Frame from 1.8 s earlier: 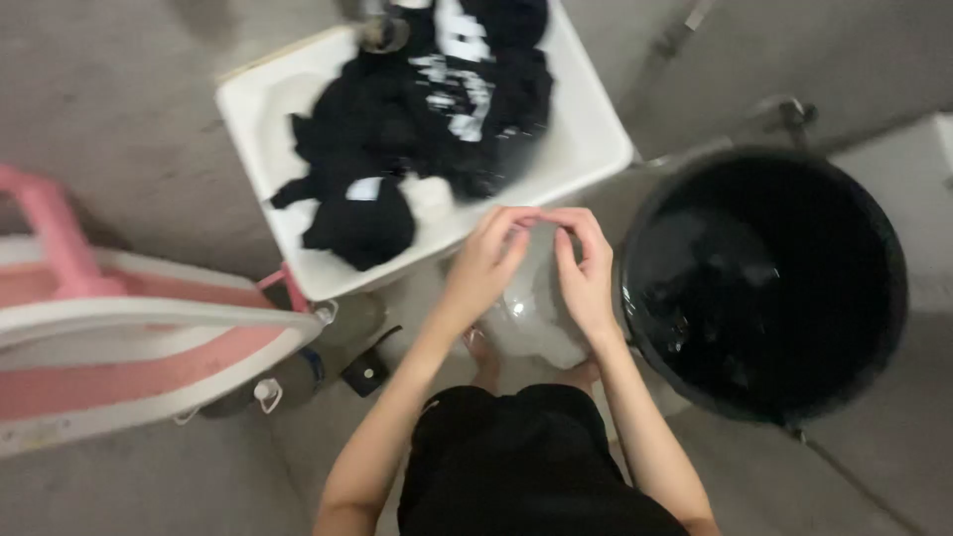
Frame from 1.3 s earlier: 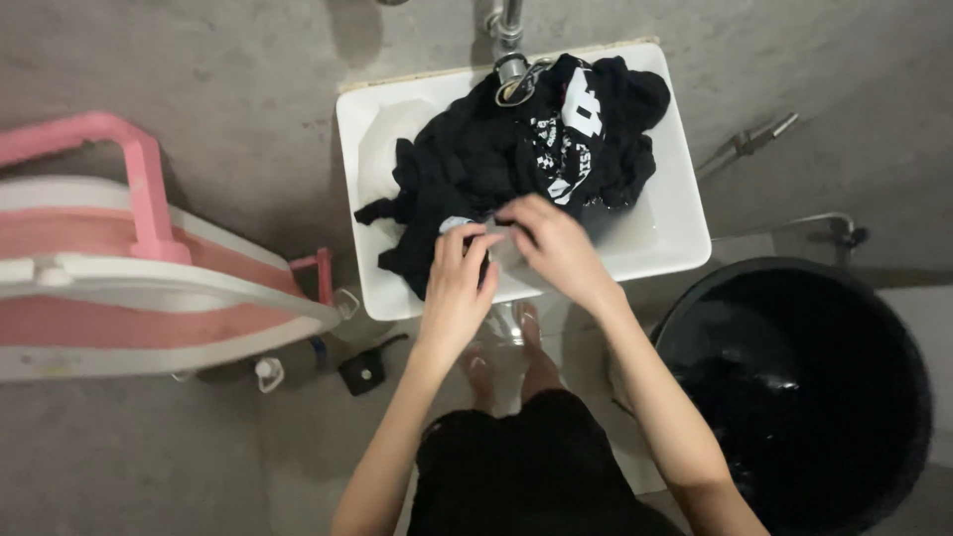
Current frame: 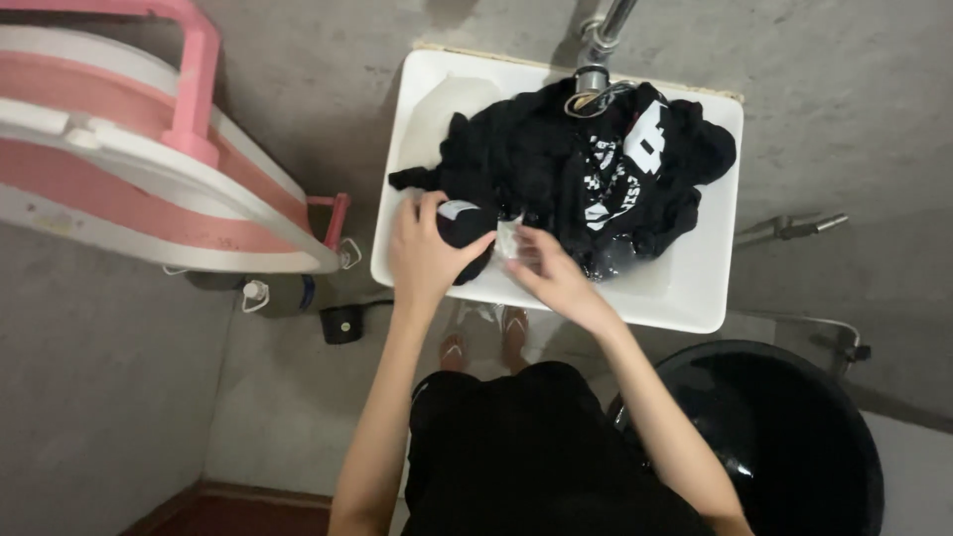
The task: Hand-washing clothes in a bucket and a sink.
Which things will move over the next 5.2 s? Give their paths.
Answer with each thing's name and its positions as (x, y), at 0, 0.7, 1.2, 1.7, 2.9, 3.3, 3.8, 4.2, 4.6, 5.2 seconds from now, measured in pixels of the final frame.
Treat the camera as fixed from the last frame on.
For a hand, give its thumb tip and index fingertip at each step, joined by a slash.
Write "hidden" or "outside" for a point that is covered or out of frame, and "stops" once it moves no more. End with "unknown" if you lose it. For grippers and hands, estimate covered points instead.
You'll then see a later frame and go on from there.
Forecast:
black garment with white label: (469, 226) (520, 214) (473, 203) (451, 205) (564, 267) (565, 263) (485, 228) (595, 240) (753, 388) (562, 390)
left hand: (491, 235)/(442, 201) (487, 196)/(452, 185) (328, 187)/(307, 159) (389, 160)/(391, 109) (498, 273)/(503, 259) (506, 275)/(518, 250) (369, 173)/(354, 154) (461, 225)/(447, 161) (623, 352)/(622, 268) (551, 360)/(556, 333)
right hand: (509, 264)/(512, 241) (528, 252)/(553, 191) (631, 166)/(629, 159) (511, 222)/(490, 165) (614, 276)/(627, 277) (610, 270)/(642, 287) (559, 248)/(584, 209) (748, 239)/(727, 244) outside/(850, 532) (613, 434)/(579, 399)

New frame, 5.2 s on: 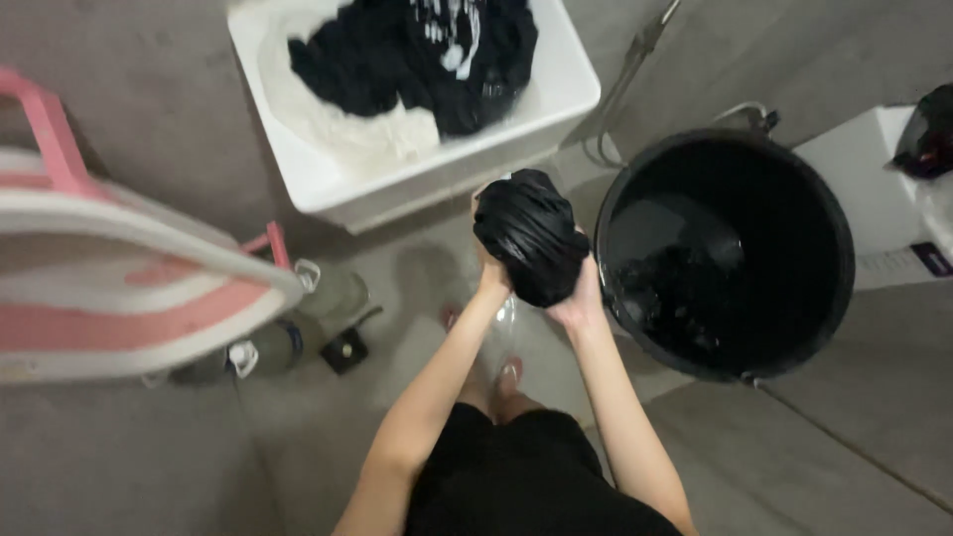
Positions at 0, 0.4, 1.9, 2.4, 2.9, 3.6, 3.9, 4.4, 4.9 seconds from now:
black garment with white label: (529, 235) (501, 304) (460, 310) (470, 338) (639, 293) (682, 234) (682, 234) hidden hidden
left hand: (501, 209)/(493, 186) (467, 293)/(435, 253) (535, 266)/(534, 282) (521, 288)/(518, 294) (633, 255)/(611, 233) (662, 210)/(631, 203) (663, 213)/(647, 217) (493, 121)/(494, 118) (353, 160)/(336, 128)
right hand: (582, 235)/(542, 228) (548, 278)/(539, 271) (405, 408)/(393, 396) (466, 401)/(463, 383) (691, 326)/(670, 314) (685, 291)/(688, 283) (685, 290)/(679, 287) (585, 131)/(567, 122) (390, 146)/(368, 112)

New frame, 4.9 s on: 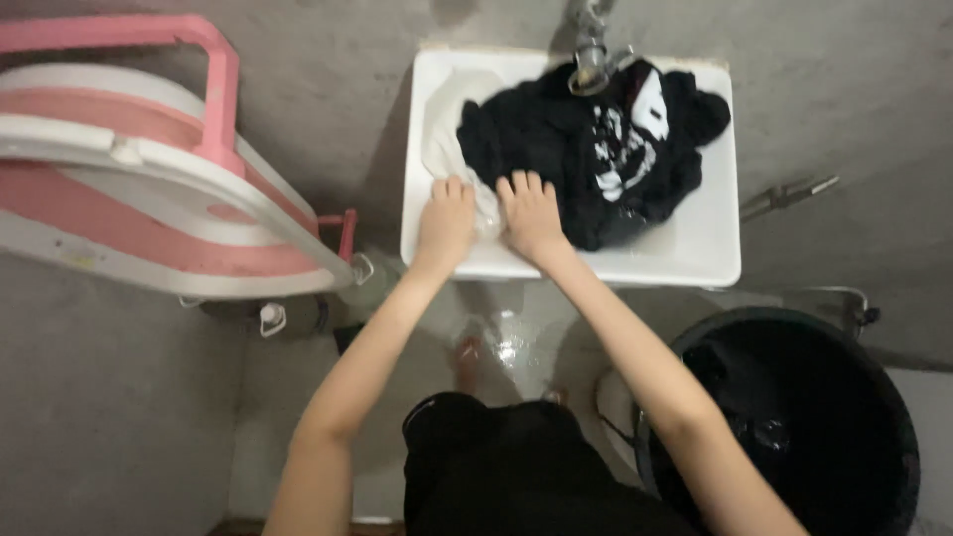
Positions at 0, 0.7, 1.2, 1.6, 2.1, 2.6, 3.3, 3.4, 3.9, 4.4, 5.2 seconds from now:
black T-shirt with white print: (622, 146) (624, 149) (611, 182) (611, 214) (606, 226) (600, 230) (600, 292) (599, 298) (552, 345) (499, 389) (457, 354)
left hand: (468, 228)/(466, 193) (589, 228)/(573, 180) (557, 221)/(560, 199) (545, 212)/(540, 194) (522, 211)/(523, 217) (519, 221)/(518, 215) (534, 312)/(534, 256) (527, 318)/(526, 279) (565, 401)/(576, 393) (509, 468)/(514, 432) (419, 387)/(421, 370)
right hand: (508, 231)/(503, 193) (624, 204)/(636, 223) (626, 192)/(632, 180) (625, 249)/(628, 231) (618, 286)/(623, 265) (611, 283)/(613, 267) (649, 405)/(649, 367) (643, 440)/(651, 407) (599, 517)/(596, 489) (548, 371)/(505, 375) (528, 396)/(483, 413)

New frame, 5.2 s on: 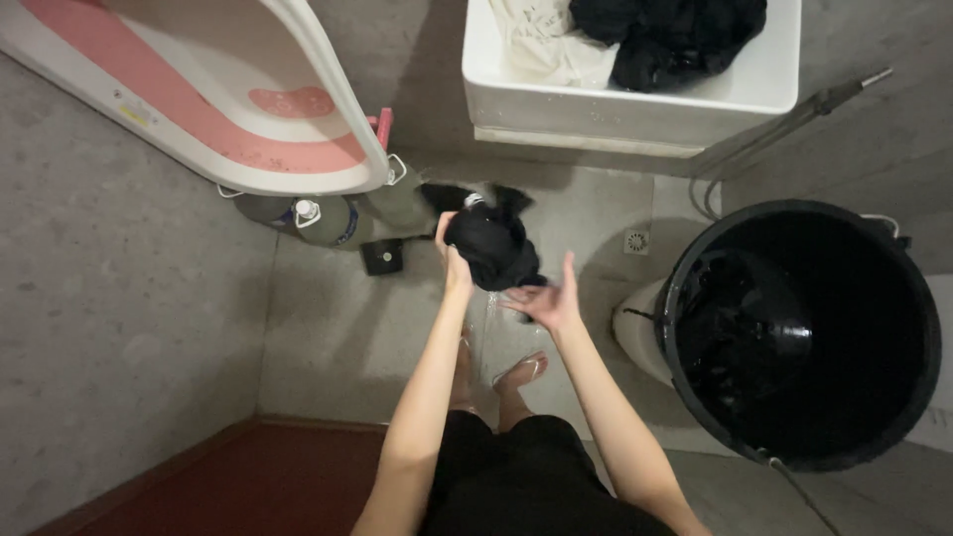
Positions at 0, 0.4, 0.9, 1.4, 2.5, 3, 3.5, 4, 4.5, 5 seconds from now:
black T-shirt with white print: (488, 243) (511, 280) (505, 292) (502, 304) (774, 314) stops
plain black garment: (685, 42) (685, 42) (685, 42) (685, 42) (685, 42) (685, 42) (665, 28) (664, 28) (736, 45) outside
left hand: (461, 233)/(464, 216) (458, 254)/(486, 254) (517, 242)/(520, 243) (543, 278)/(535, 273) (826, 262)/(830, 261) (789, 250)/(795, 253) (674, 35)/outside outside (676, 53)/outside (708, 86)/outside
right hand: (565, 252)/(518, 275) (565, 256)/(539, 249) (514, 327)/(508, 313) (491, 352)/(484, 338) (764, 347)/(783, 349) (917, 279)/(901, 268) (744, 34)/outside (700, 16)/outside (828, 0)/(804, 14) outside

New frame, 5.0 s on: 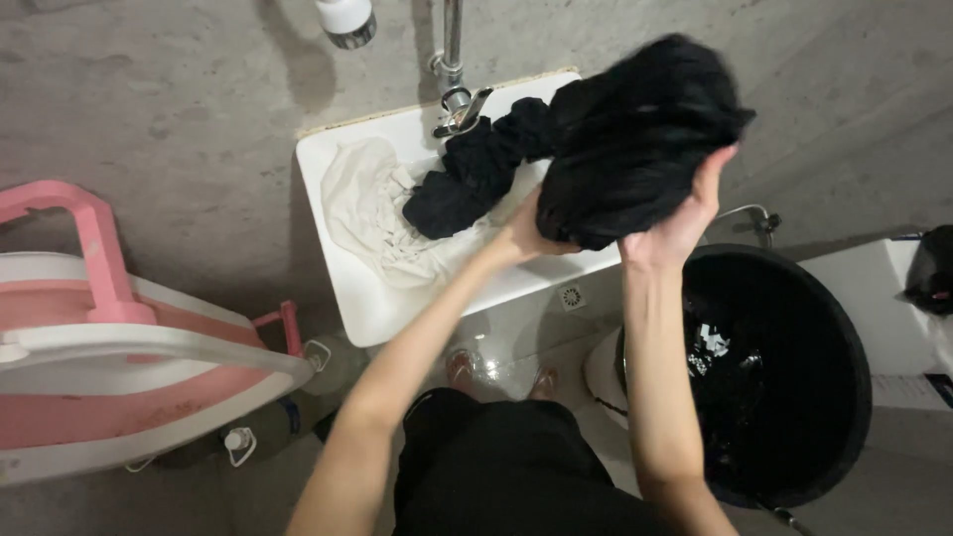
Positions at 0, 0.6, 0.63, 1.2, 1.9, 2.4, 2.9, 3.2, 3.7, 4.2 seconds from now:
plain black garment: (640, 141) (577, 227) (577, 229) (650, 282) (553, 339) (567, 382) (547, 429) (520, 398) (520, 394) (555, 381)
left hand: (576, 254)/(556, 176) (500, 161)/(429, 113) (503, 161)/(429, 112) (766, 288)/(760, 160) (534, 333)/(548, 305) (525, 373)/(537, 369) (602, 379)/(607, 369) (571, 392)/(580, 378) (547, 374)/(549, 357) (553, 358)/(566, 340)
right hand: (727, 150)/(679, 111) (679, 269)/(647, 232) (673, 275)/(639, 240) (719, 350)/(715, 306) (587, 378)/(582, 363) (605, 374)/(599, 376) (550, 498)/(534, 485) (492, 477)/(483, 463) (499, 429)/(495, 419) (554, 448)/(544, 433)

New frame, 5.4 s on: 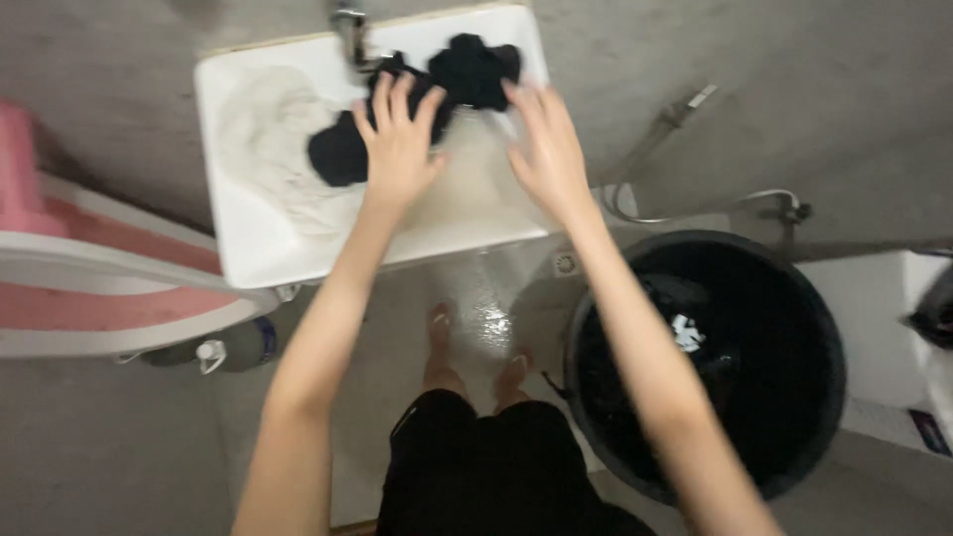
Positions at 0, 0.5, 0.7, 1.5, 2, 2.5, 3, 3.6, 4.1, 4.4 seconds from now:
small black garment: (475, 70) (454, 173) (453, 168) (424, 140) (412, 123) (407, 168) (407, 139) (397, 162) (566, 260) (657, 309)
left hand: (446, 154)/(435, 91) (348, 82)/(338, 65) (353, 99)/(344, 56) (366, 80)/(379, 61) (452, 142)/(434, 98) (416, 157)/(398, 111) (421, 120)/(423, 116) (454, 151)/(459, 158) (548, 159)/(572, 196) (634, 272)/(644, 274)
right hand: (514, 142)/(513, 87) (468, 194)/(474, 166) (474, 167)/(479, 150) (506, 124)/(500, 119) (411, 122)/(428, 111) (463, 169)/(457, 155) (431, 130)/(428, 134) (363, 141)/(378, 142) (608, 278)/(594, 266) (670, 339)/(673, 321)

